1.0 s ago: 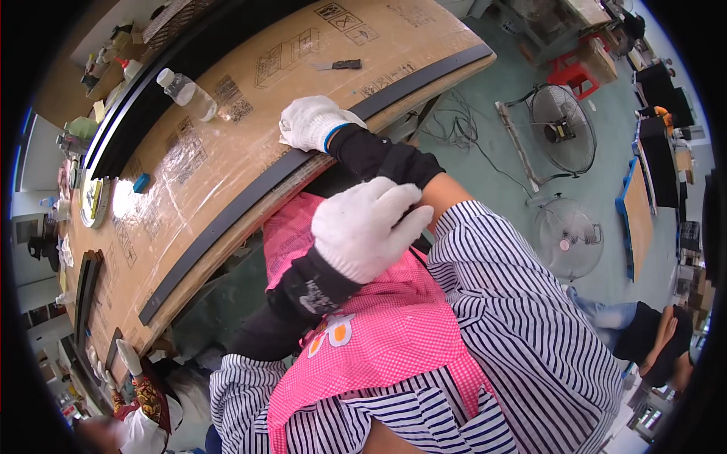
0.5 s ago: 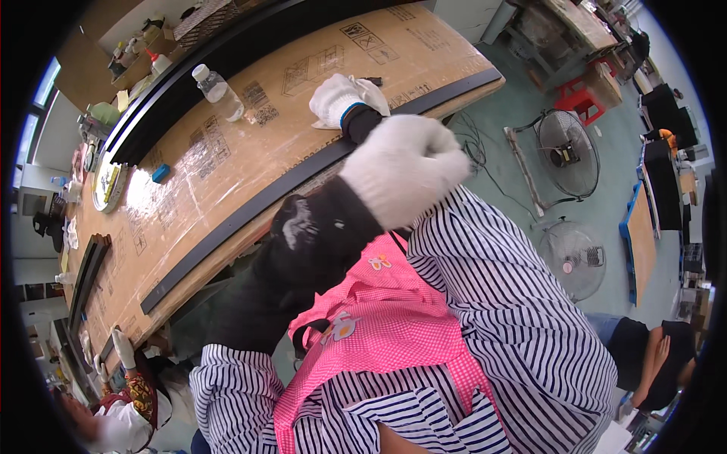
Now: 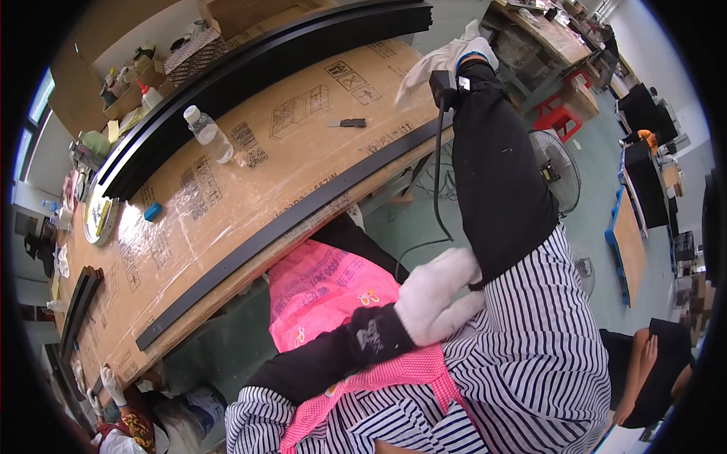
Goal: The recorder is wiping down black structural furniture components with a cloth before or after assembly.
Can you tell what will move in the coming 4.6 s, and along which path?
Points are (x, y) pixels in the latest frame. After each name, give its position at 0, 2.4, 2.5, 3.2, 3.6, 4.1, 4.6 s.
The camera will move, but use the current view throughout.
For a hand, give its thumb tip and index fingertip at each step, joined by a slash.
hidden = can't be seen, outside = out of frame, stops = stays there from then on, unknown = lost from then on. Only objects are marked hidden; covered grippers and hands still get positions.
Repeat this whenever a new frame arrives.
white wiping cloth: (429, 68) (353, 166) (326, 174) (455, 132) (299, 191) (485, 103) (497, 103)
long flat black strip: (312, 202) (269, 217) (262, 220) (298, 228) (258, 222) (327, 184) (329, 180)
left hand: (482, 314)/(479, 299) (252, 210)/(240, 197) (251, 208)/(239, 197) (275, 259)/(260, 237) (260, 229)/(253, 212) (252, 244)/(246, 221) (255, 239)/(249, 218)
right hand: (462, 48)/(478, 55) (312, 202)/(314, 192) (290, 215)/(291, 206) (453, 117)/(457, 116) (286, 239)/(281, 221) (479, 104)/(479, 105) (489, 108)/(496, 102)

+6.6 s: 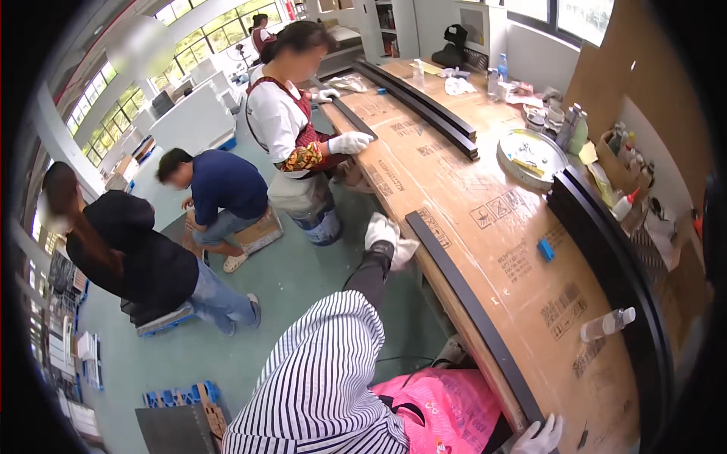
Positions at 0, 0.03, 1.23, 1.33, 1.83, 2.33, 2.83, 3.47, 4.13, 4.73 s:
white wiping cloth: (400, 249) (424, 257) (514, 385) (519, 370) (417, 214) (398, 192) (500, 283) (417, 207) (428, 237) (525, 373)
long flat black strip: (488, 329) (505, 333) (494, 332) (497, 339) (485, 333) (483, 328) (505, 342) (489, 317) (498, 321) (494, 314)
left hand: (409, 243)/(396, 235) (400, 243)/(390, 241) (547, 413)/(554, 403) (533, 400)/(543, 387) (423, 209)/(415, 207) (401, 181)/(391, 182) (516, 288)/(515, 273) (422, 188)/(414, 190) (462, 237)/(462, 224) (558, 398)/(568, 383)
right hand: (541, 417)/(559, 413) (536, 417)/(557, 411) (571, 409)/(570, 408) (569, 410)/(568, 409) (572, 412)/(572, 411) (574, 413)/(575, 414) (573, 407)/(575, 408) (576, 410)/(577, 411) (575, 404)/(577, 407) (573, 400)/(573, 403)

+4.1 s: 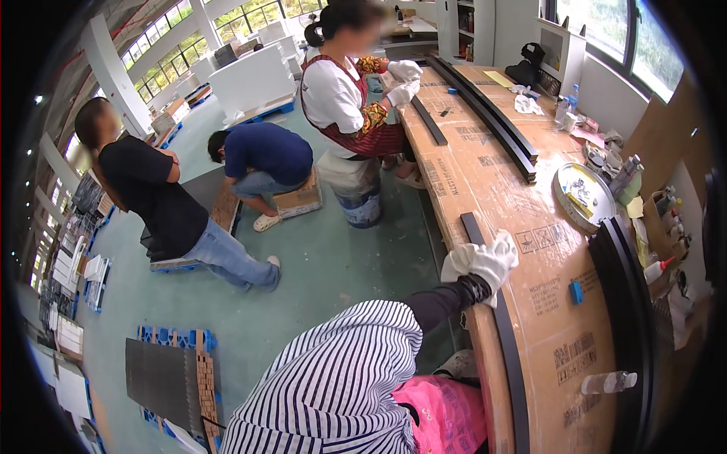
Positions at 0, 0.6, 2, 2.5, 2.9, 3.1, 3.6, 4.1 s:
white wiping cloth: (477, 257) (518, 415) (558, 283) (573, 320) stops
long flat black strip: (511, 358) (511, 350) (518, 367) (517, 400) (519, 420) (521, 432) (511, 413) (511, 413)
small black-handled scraper knife: outside outside outside outside outside outside outside (414, 387)
left hand: (508, 267)/(511, 255) (535, 450)/(550, 439) (535, 252)/(555, 260) (544, 342)/(540, 332) (500, 391)/(516, 372) (498, 391)/(514, 372) (394, 354)/(382, 357) (371, 445)/(373, 434)
right hand: outside outside outside outside outside outside outside (417, 389)/(419, 378)

